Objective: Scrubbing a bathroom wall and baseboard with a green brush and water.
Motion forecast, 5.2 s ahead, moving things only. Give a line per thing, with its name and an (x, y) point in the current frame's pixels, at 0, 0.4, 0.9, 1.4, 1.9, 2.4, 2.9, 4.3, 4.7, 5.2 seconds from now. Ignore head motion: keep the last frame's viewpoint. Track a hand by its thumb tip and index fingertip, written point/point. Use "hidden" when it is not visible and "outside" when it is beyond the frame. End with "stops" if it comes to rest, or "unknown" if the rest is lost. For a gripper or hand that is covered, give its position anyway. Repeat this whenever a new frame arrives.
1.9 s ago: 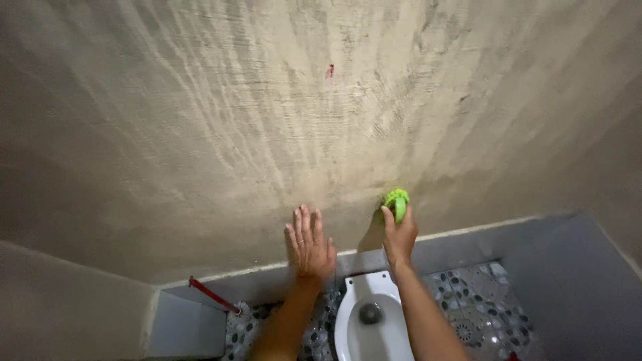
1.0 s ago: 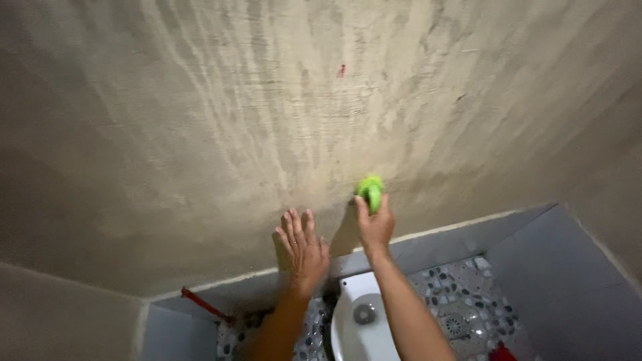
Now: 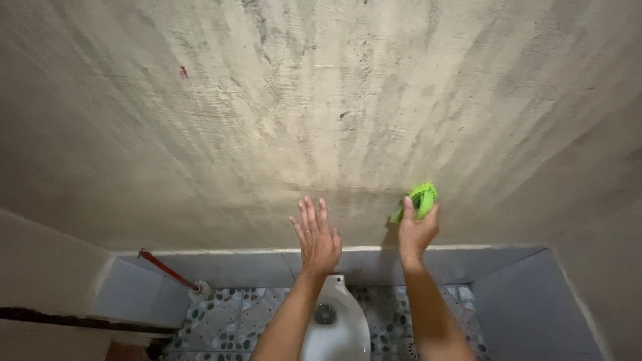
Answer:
green scrub brush: (419, 202) (354, 194) (327, 189) (443, 203) (552, 201) (447, 203) (331, 202) (462, 229) (385, 232) (316, 224)
left hand: (334, 230)/(319, 200) (305, 225)/(286, 197) (319, 220)/(301, 192) (428, 224)/(419, 199) (502, 233)/(511, 203) (404, 230)/(400, 203) (301, 245)/(290, 214) (426, 261)/(426, 228) (331, 256)/(324, 227) (273, 253)/(271, 224)
right hand: (407, 199)/(420, 202) (342, 198)/(352, 199) (323, 198)/(332, 194) (436, 208)/(444, 208) (539, 202)/(554, 204) (434, 204)/(447, 206) (321, 209)/(331, 207) (451, 233)/(460, 232) (371, 234)/(382, 236) (304, 230)/(314, 223)

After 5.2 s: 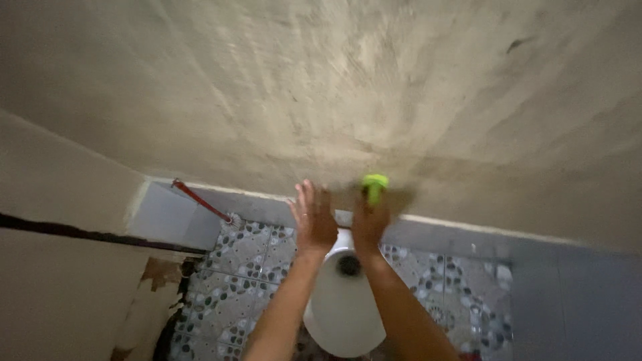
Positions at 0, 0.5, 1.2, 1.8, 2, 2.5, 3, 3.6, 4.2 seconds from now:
green scrub brush: (374, 189) (355, 199) (525, 230) (494, 225) (440, 222) (395, 222) (449, 242) (524, 260) (470, 247)
left hand: (323, 215)/(323, 184) (339, 228)/(323, 198) (491, 263)/(498, 220) (436, 251)/(439, 216) (393, 247)/(397, 212) (369, 249)/(367, 214) (426, 270)/(432, 240) (499, 298)/(513, 258) (423, 275)/(438, 247)
right hand: (360, 194)/(372, 187) (339, 219)/(342, 207) (507, 242)/(511, 238) (515, 227)/(511, 222) (450, 215)/(446, 208) (398, 219)/(401, 213) (450, 237)/(454, 236) (521, 258)/(522, 263) (468, 238)/(468, 240)

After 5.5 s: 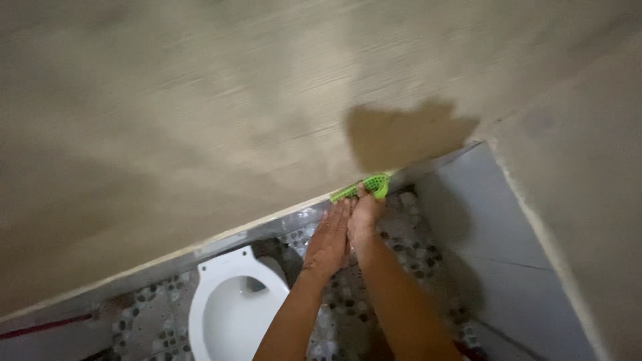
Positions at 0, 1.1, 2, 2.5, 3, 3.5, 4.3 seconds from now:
green scrub brush: (362, 189) (430, 180) (224, 234) (267, 216) (396, 204) (430, 188) (256, 241)
left hand: (345, 238)/(345, 200) (384, 224)/(393, 192) (182, 276)/(158, 248) (215, 269)/(192, 241) (312, 250)/(276, 226) (389, 241)/(368, 204) (208, 279)/(191, 241)
right hand: (361, 184)/(362, 188) (430, 173)/(428, 171) (218, 226)/(227, 219) (272, 220)/(269, 213) (394, 208)/(388, 195) (411, 208)/(412, 194) (190, 239)/(200, 224)

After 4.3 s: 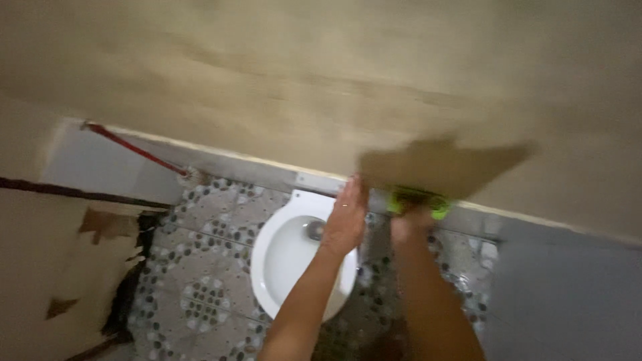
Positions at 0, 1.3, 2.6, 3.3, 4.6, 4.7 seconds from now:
green scrub brush: (418, 203) (380, 200) (180, 170) (248, 192) (223, 311) (244, 350)
left hand: (352, 214)/(359, 175) (305, 196)/(284, 166) (109, 196)/(84, 163) (132, 198)/(107, 164) (164, 268)/(162, 230) (190, 285)/(191, 246)
right hand: (364, 172)/(373, 165) (395, 193)/(388, 194) (189, 165)/(181, 163) (259, 186)/(253, 187) (218, 308)/(236, 299) (241, 347)/(256, 338)

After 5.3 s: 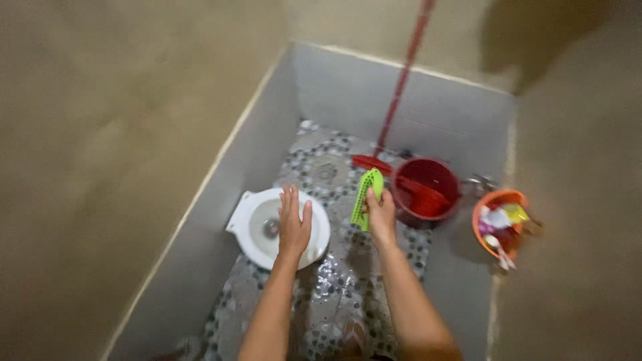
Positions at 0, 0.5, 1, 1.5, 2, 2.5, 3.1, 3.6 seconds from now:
green scrub brush: (367, 198) (441, 217) (450, 221) (477, 238) (474, 224) (434, 190) (364, 138) (355, 112)
left hand: (310, 204)/(292, 185) (378, 196)/(368, 177) (388, 198)/(379, 177) (424, 210)/(416, 188) (424, 198)/(414, 178) (382, 174)/(369, 159) (314, 127)/(302, 119) (304, 108)/(291, 102)
right hand: (370, 189)/(367, 191) (444, 215)/(443, 214) (450, 219)/(455, 216) (474, 238)/(484, 235) (472, 222)/(476, 218) (433, 185)/(434, 181) (366, 136)/(371, 133) (356, 110)/(359, 107)

